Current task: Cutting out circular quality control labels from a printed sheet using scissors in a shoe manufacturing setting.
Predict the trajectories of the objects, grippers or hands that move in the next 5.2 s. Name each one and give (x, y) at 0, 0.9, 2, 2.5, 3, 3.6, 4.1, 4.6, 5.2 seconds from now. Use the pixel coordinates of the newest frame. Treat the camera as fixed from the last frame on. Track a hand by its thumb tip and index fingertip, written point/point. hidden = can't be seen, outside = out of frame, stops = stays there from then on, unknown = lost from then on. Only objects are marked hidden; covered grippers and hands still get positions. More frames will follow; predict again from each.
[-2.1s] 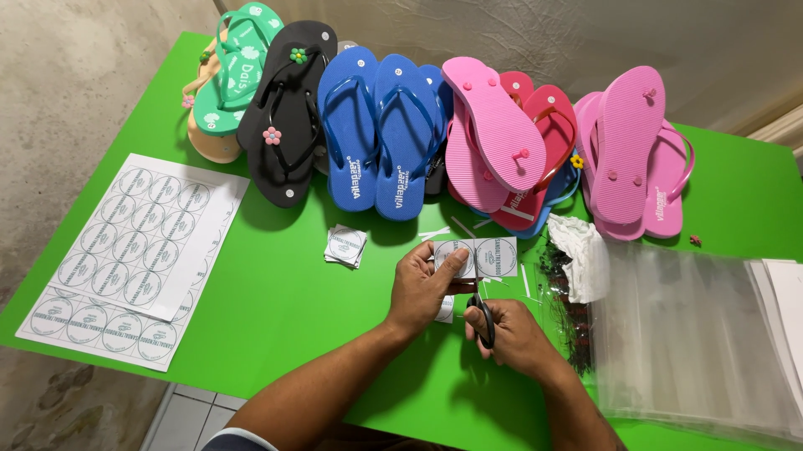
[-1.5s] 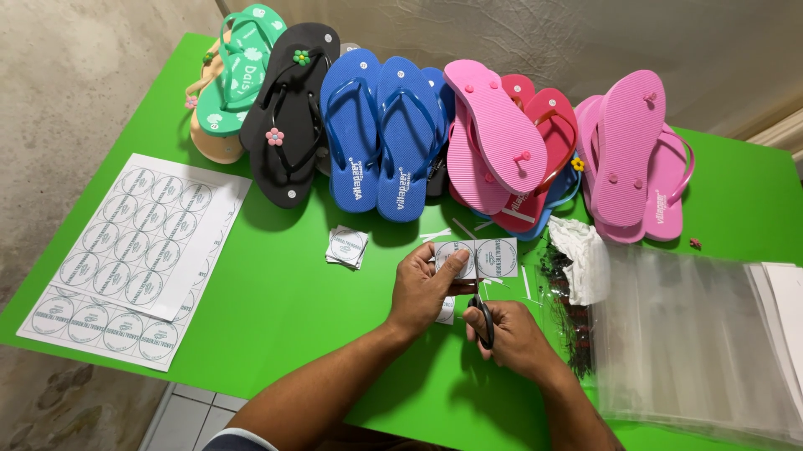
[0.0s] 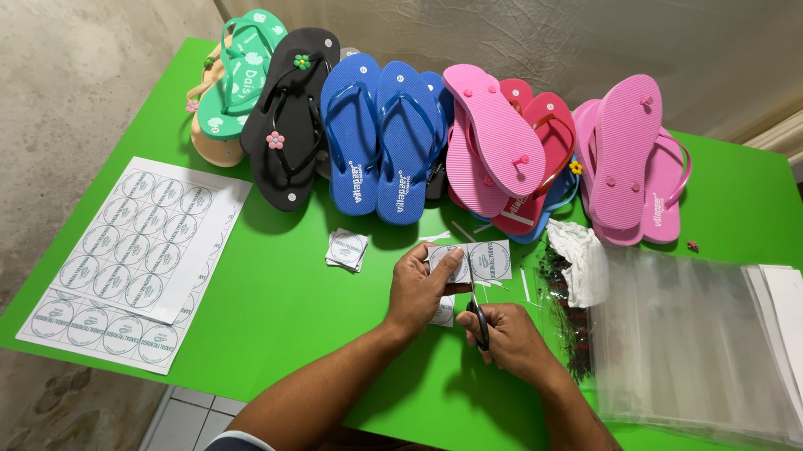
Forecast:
black-handled scissors: (477, 313) (481, 311) (480, 310) (476, 309) (477, 309) (497, 298) (576, 285) (547, 286) (553, 285)
printed paper label strip: (469, 262) (475, 269) (474, 268) (471, 269) (471, 269) (412, 241) (456, 269) (460, 279) (460, 276)
square paper label: hidden hidden hidden hidden hidden (448, 228) (514, 265) (485, 277) (493, 273)
left hand: (461, 252)/(459, 253) (468, 258)/(465, 264) (467, 257)/(461, 263) (464, 256)/(454, 258) (462, 256)/(451, 260) (430, 228)/(412, 225) (451, 241)/(456, 244) (450, 251)/(474, 256) (440, 247)/(468, 253)
right hand: (458, 314)/(473, 346) (467, 311)/(469, 340) (461, 311)/(473, 340) (456, 313)/(473, 341) (455, 312)/(472, 344) (476, 298)/(481, 311) (527, 268)/(553, 260) (497, 278)/(521, 266) (505, 273)/(530, 264)

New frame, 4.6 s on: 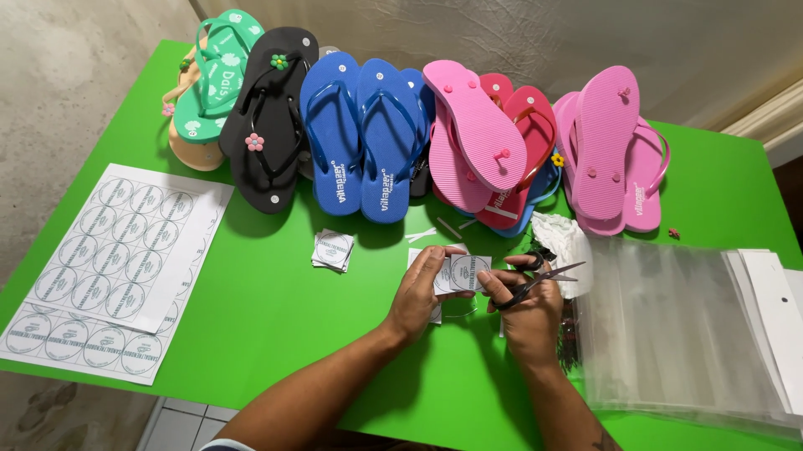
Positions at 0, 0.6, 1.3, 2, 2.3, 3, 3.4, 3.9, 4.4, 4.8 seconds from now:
printed paper label strip: (445, 276) (446, 273) (451, 275) (453, 277) (458, 287) (330, 246) stops
square paper label: (470, 273) (478, 268) (461, 275) (459, 277) (462, 288) (330, 246) stops
printed paper label strip: (434, 309) (434, 309) (434, 309) (434, 309) (434, 309) (434, 309) (434, 309) (434, 309) (444, 297) (484, 290)
left hand: (434, 249)/(459, 252) (424, 245)/(453, 249) (463, 276)/(457, 254) (464, 272)/(463, 264) (458, 279)/(453, 279) (317, 244)/(315, 237) (359, 258)/(312, 222) (391, 269)/(369, 240) (425, 293)/(416, 254) (456, 266)/(453, 245)

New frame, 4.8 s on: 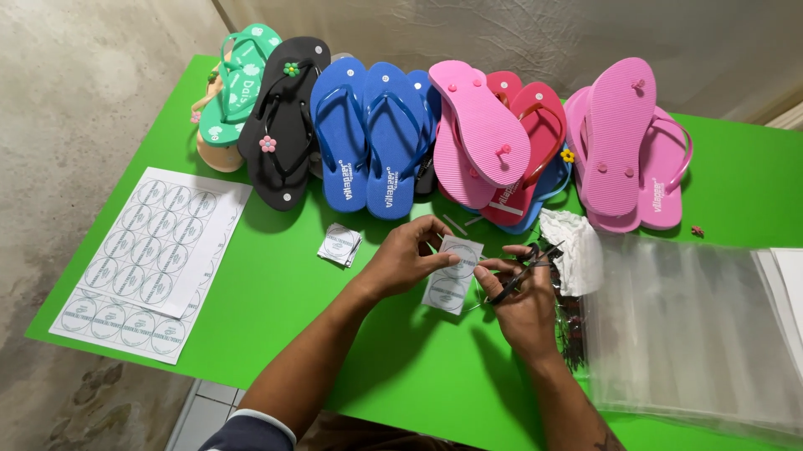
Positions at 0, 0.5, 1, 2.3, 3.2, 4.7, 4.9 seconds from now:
black-handled scissors: (522, 272) (563, 264) (564, 261) (471, 294) stops
printed paper label strip: (453, 274) (484, 245) (473, 235) (446, 222) stops
left hand: (454, 259)/(451, 240) (474, 258)/(464, 232) (479, 255)/(473, 254) (456, 239)/(459, 235) stops
right hand: (477, 269)/(506, 251) (513, 252)/(541, 243) (517, 249)/(545, 240) (461, 293)/(459, 325) (460, 289)/(461, 325) stops

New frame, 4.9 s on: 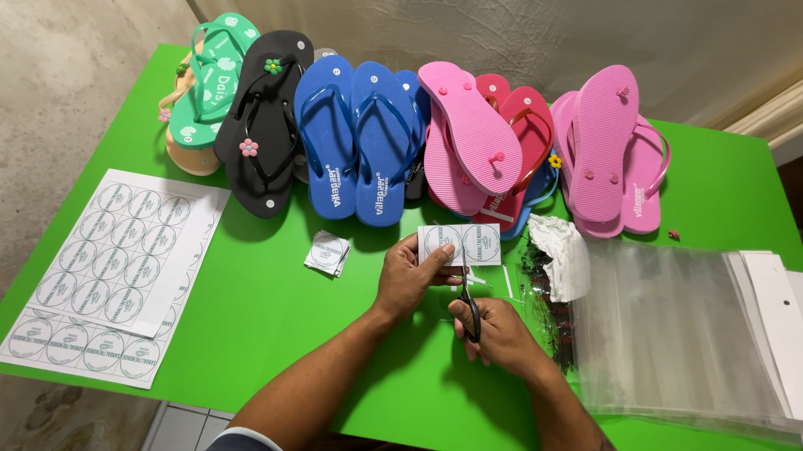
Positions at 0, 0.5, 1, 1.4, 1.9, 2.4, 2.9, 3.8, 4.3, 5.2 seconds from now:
printed paper label strip: (459, 244) (458, 244) (454, 246) (460, 252) (460, 253) (460, 252) (459, 251) (455, 255) (464, 263) (462, 263)
left hand: (452, 248)/(453, 244) (451, 248)/(453, 243) (449, 244)/(451, 244) (455, 251)/(454, 252) (455, 251)/(455, 250) (454, 250)/(456, 250) (454, 250)/(455, 250) (448, 243)/(449, 250) (459, 253)/(450, 265) (458, 253)/(450, 263)

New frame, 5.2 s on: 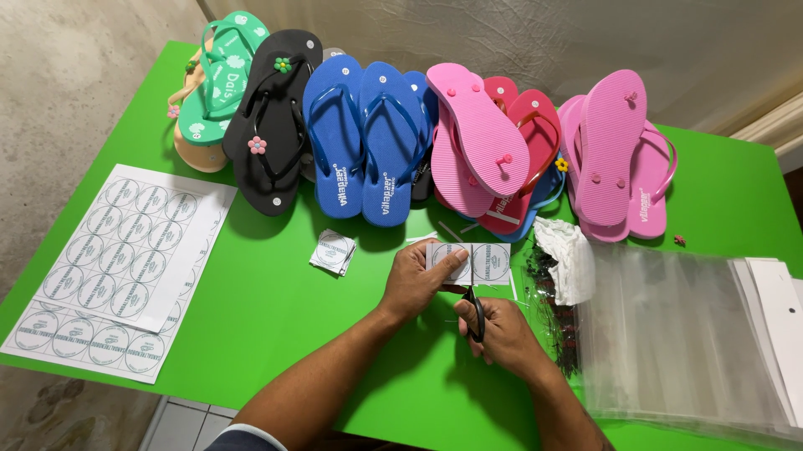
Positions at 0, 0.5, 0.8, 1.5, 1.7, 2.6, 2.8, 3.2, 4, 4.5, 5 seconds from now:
black-handled scissors: (474, 303) (473, 302) (473, 302) (473, 303) (473, 303) (473, 301) (473, 301) (472, 301) (547, 286) (570, 291) (550, 291)
printed paper label strip: (468, 264) (467, 263) (467, 263) (468, 266) (469, 266) (467, 266) (467, 266) (468, 266) (434, 257) (450, 275) (446, 288)
square paper label: hidden hidden hidden hidden hidden hidden hidden hidden (472, 245) (508, 265) (488, 282)
left hand: (464, 254)/(456, 264) (464, 254)/(457, 261) (464, 253)/(458, 261) (461, 252)/(455, 260) (462, 252)/(454, 262) (461, 252)/(454, 259) (460, 253)/(453, 260) (461, 252)/(453, 260) (456, 251)/(442, 237) (477, 281)/(470, 266) (485, 281)/(475, 279)
right hand: (456, 302)/(462, 336) (456, 302)/(463, 336) (456, 303)/(464, 337) (455, 304)/(463, 335) (455, 303)/(463, 334) (453, 303)/(465, 336) (453, 302)/(465, 335) (452, 304)/(467, 337) (491, 281)/(513, 270) (515, 276)/(548, 270) (495, 279)/(523, 267)

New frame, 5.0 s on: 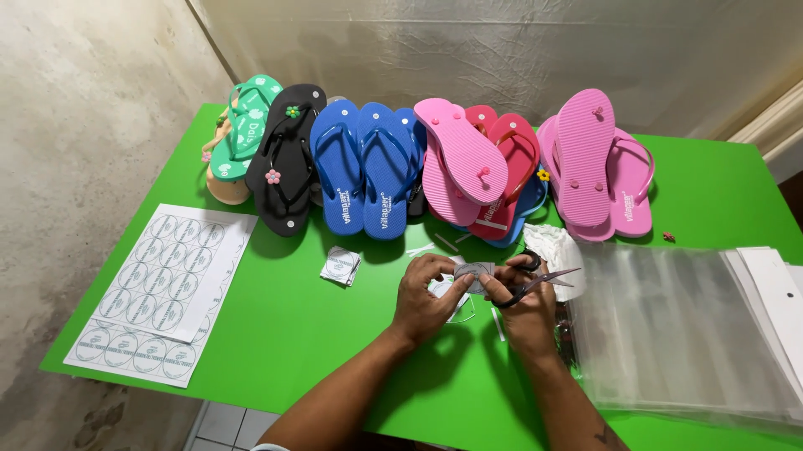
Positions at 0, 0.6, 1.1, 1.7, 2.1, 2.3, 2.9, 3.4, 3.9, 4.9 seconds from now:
black-handled scissors: (532, 282) (527, 274) (473, 289) (464, 300) stops
square paper label: (474, 277) (457, 259) (434, 244) (440, 249) stops
left hand: (470, 275)/(462, 275) (465, 260)/(458, 270) (441, 245)/(441, 247) (446, 253)/(427, 265) (446, 253)/(433, 262) (446, 253)/(432, 263) stops
right hand: (481, 275)/(507, 263) (482, 268)/(490, 269) (465, 292)/(459, 320) (454, 299)/(455, 331) stops

